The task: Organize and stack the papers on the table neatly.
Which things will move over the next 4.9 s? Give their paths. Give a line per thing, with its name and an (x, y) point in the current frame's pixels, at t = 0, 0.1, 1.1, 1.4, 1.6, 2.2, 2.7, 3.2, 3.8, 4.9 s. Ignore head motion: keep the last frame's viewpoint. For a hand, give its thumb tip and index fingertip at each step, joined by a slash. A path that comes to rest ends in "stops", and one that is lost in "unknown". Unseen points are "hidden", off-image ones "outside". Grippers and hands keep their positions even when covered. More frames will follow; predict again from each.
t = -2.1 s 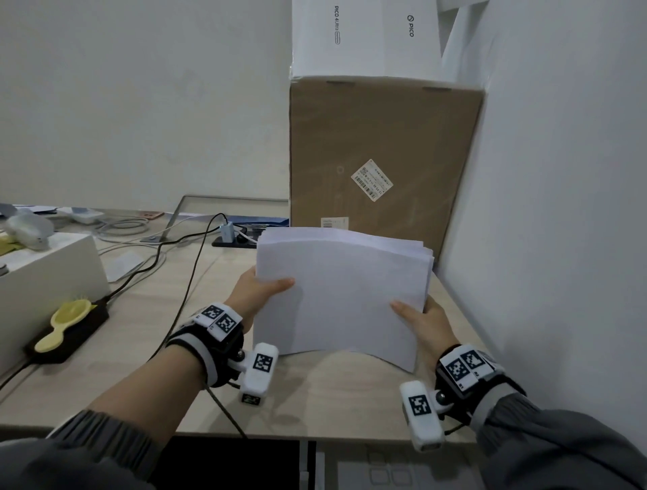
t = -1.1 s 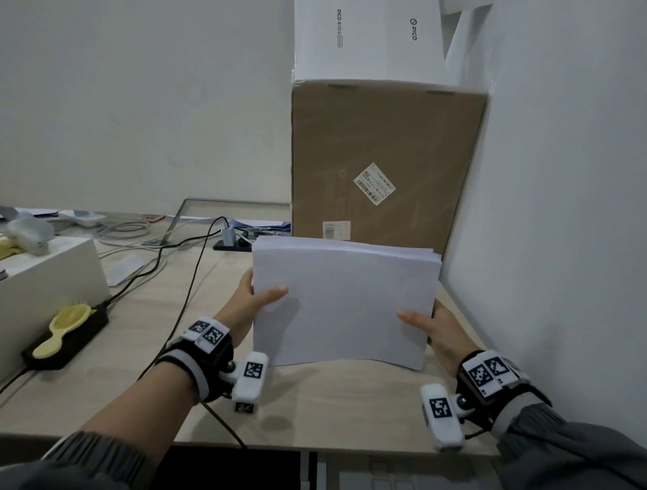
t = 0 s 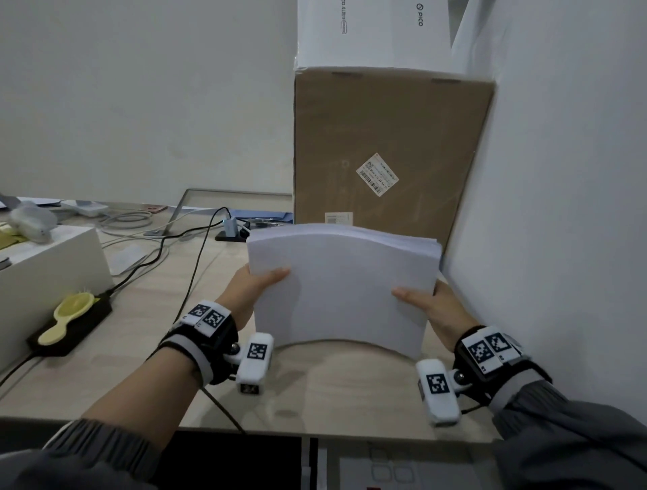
stack of white paper: (343, 287) (347, 290) (336, 258) (329, 290) (333, 261) (331, 269) (360, 256) (334, 305) (326, 297) (325, 290)
left hand: (291, 268)/(285, 262) (296, 291)/(289, 284) (314, 276)/(316, 260) (290, 299)/(298, 284) (296, 281)/(296, 263) (297, 280)/(290, 278) (309, 283)/(312, 266) (265, 297)/(273, 277) (266, 290)/(266, 278) (272, 277)/(259, 279)
right hand: (394, 291)/(394, 275) (392, 307)/(393, 287) (370, 291)/(370, 278) (380, 320)/(371, 302) (374, 284)/(369, 265) (356, 288)/(356, 285) (358, 283)/(357, 274) (395, 306)/(388, 299) (374, 308)/(381, 297) (379, 296)/(378, 294)

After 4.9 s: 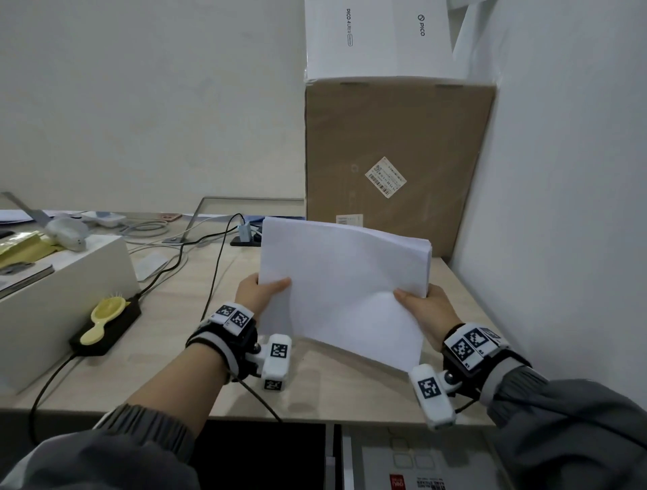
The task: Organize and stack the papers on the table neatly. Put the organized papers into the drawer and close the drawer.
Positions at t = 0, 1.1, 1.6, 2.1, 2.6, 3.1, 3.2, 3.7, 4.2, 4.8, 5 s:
stack of white paper: (344, 287) (337, 263) (353, 269) (390, 323) (465, 475) outside outside outside outside outside outside
left hand: (293, 276)/(280, 279) (302, 278)/(298, 256) (321, 309)/(316, 302) (355, 382)/(349, 367) outside outside outside outside outside outside outside
right hand: (395, 291)/(394, 289) (379, 304)/(379, 288) (366, 334)/(370, 316) (441, 393)/(453, 348) outside outside outside outside outside outside outside

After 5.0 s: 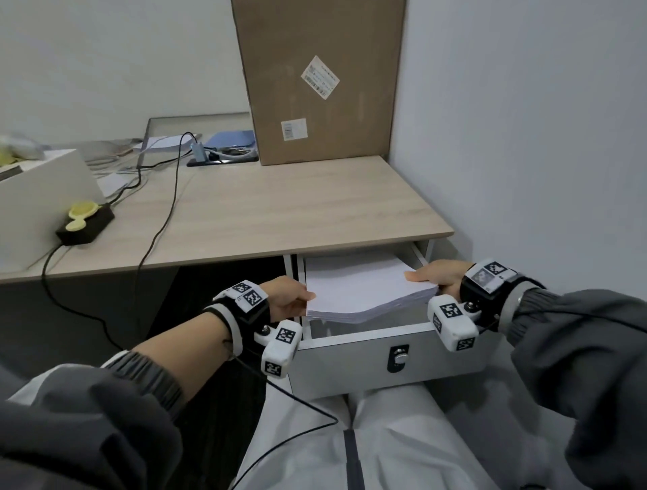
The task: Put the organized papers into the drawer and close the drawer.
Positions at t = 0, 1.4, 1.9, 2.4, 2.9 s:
stack of white paper: (364, 287) (339, 264) hidden hidden hidden
white drawer with black lock: (389, 359) (349, 305) (349, 272) (353, 270) (354, 270)
left hand: (312, 298)/(316, 296) (256, 239)/(262, 231) (261, 250)/(262, 237) stops
right hand: (399, 280)/(416, 295) (367, 276)/(373, 287) (359, 274)/(357, 266) (352, 266)/(356, 269) (360, 263)/(358, 269)

